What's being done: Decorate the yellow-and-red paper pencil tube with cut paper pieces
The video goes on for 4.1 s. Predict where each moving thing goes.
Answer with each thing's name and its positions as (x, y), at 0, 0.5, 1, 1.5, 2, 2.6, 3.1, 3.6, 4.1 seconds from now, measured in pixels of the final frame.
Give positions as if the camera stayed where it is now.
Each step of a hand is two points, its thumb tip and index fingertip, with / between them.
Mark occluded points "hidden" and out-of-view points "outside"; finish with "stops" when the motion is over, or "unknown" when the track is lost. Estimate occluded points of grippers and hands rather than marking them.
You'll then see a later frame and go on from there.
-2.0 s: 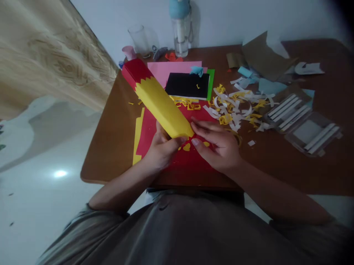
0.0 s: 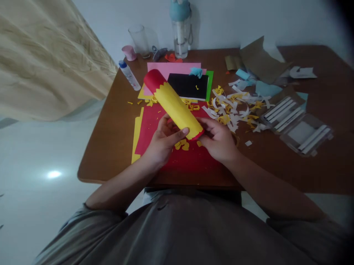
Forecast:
yellow-and-red paper pencil tube: (173, 105) (199, 95) (196, 105) (182, 127) (171, 121) stops
white paper strip: hidden (181, 121) (185, 124) (176, 115) (186, 118) (201, 122) (202, 124) (198, 125) (192, 121)
left hand: (188, 130)/(178, 115) (170, 118)/(167, 107) (178, 121)/(177, 119) (170, 118)/(167, 120) unknown
right hand: (192, 136)/(191, 120) (214, 116)/(212, 112) (216, 117)/(212, 108) (204, 134)/(191, 124) (196, 129)/(193, 127) (203, 126)/(202, 119) (206, 126)/(208, 127) (205, 124)/(209, 111) (209, 125)/(210, 125)

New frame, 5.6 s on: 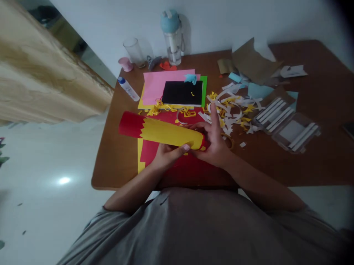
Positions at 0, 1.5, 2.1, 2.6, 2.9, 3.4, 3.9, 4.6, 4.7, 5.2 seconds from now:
yellow-and-red paper pencil tube: (163, 132) (165, 123) (166, 121) (166, 120) (166, 120) (171, 119) (177, 120) (173, 117) (171, 114) (164, 114)
left hand: (190, 146)/(190, 133) (188, 135)/(187, 123) (190, 146)/(188, 129) (194, 148)/(188, 130) (194, 148)/(188, 132) (193, 143)/(189, 130) (189, 139)/(190, 135) (188, 143)/(186, 133) (189, 145)/(186, 135) (188, 152)/(187, 133)
right hand: (185, 155)/(208, 105) (196, 136)/(204, 128) (197, 135)/(205, 128) (198, 135)/(205, 127) (198, 134)/(205, 127) (202, 128)/(211, 125) (203, 127)/(212, 124) (205, 127)/(212, 126) (206, 129)/(212, 127) (203, 133)/(209, 130)

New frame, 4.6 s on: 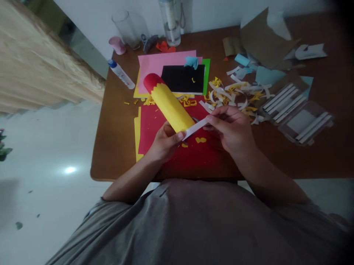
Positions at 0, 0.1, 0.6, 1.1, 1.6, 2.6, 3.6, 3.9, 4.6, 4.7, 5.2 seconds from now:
yellow-and-red paper pencil tube: (169, 105) (166, 102) (159, 102) (155, 102) (159, 111) (158, 113) (160, 109) (158, 109) (159, 109) (159, 109) (162, 109)
white paper strip: (196, 127) (197, 129) (197, 135) (196, 139) (195, 135) (191, 133) (192, 137) (191, 138) (192, 137) (191, 138) (189, 139)
left hand: (186, 134)/(184, 124) (188, 137)/(185, 126) (187, 145)/(185, 124) (184, 147)/(181, 125) (189, 139)/(187, 116) (189, 130)/(181, 115) (188, 134)/(183, 118) (187, 136)/(183, 124) (188, 134)/(182, 117) (188, 134)/(182, 118) (185, 134)/(181, 122)
right hand: (206, 117)/(214, 116) (206, 119)/(214, 117) (203, 123)/(210, 121) (201, 127)/(207, 123) (196, 123)/(203, 122) (197, 126)/(198, 125) (194, 131)/(197, 131) (193, 132)/(197, 131) (196, 130)/(197, 130) (195, 131)/(197, 131) (193, 132)/(197, 132)

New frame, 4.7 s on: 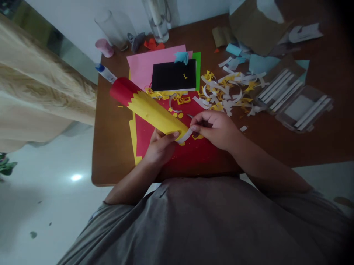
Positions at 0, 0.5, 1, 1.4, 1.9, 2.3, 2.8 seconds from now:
yellow-and-red paper pencil tube: (149, 110) (153, 110) (154, 111) (143, 110) (140, 111) (140, 113) (151, 105)
white paper strip: (186, 136) (184, 137) (182, 141) (175, 141) (173, 138) (171, 137) (162, 133)
left hand: (181, 133)/(175, 117) (179, 132)/(174, 120) (178, 134)/(177, 119) (172, 135)/(172, 118) (171, 131)/(169, 117) (168, 127)/(165, 117) (164, 127)/(141, 104)
right hand: (189, 129)/(192, 128) (187, 130)/(191, 129) (181, 138)/(191, 129) (188, 120)/(190, 125) (183, 142)/(173, 134) (188, 130)/(178, 117) (179, 111)/(178, 114)

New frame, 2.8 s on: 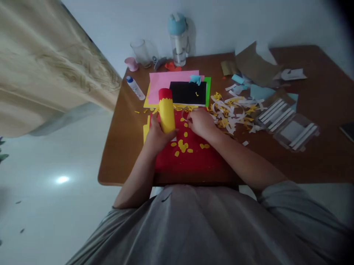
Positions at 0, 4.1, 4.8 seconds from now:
yellow-and-red paper pencil tube: (167, 113) (185, 131) (185, 131)
white paper strip: hidden (200, 147) (204, 135)
left hand: (176, 134)/(158, 111) (202, 156)/(204, 139) (192, 141)/(196, 138)

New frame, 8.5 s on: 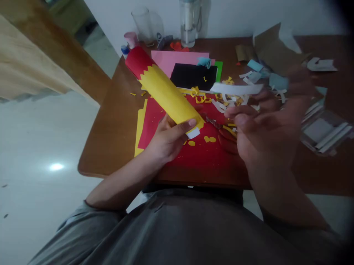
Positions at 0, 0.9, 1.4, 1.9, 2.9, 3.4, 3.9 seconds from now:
yellow-and-red paper pencil tube: (164, 91) (165, 85) (163, 85) (159, 82) (150, 79) (160, 84) (173, 91)
white paper strip: (237, 89) (212, 127) (212, 127) (216, 126) (210, 136) (214, 127) (208, 129)
left hand: (199, 121)/(193, 112) (206, 145)/(186, 114) (209, 144)/(197, 118) (209, 142)/(199, 119) (201, 155)/(194, 116) (205, 143)/(198, 122) (203, 131)/(198, 120)
right hand: (231, 124)/(285, 81) (214, 131)/(237, 95) (210, 130)/(233, 96) (214, 132)/(245, 94) (212, 130)/(250, 93) (214, 126)/(251, 91) (208, 131)/(242, 94)

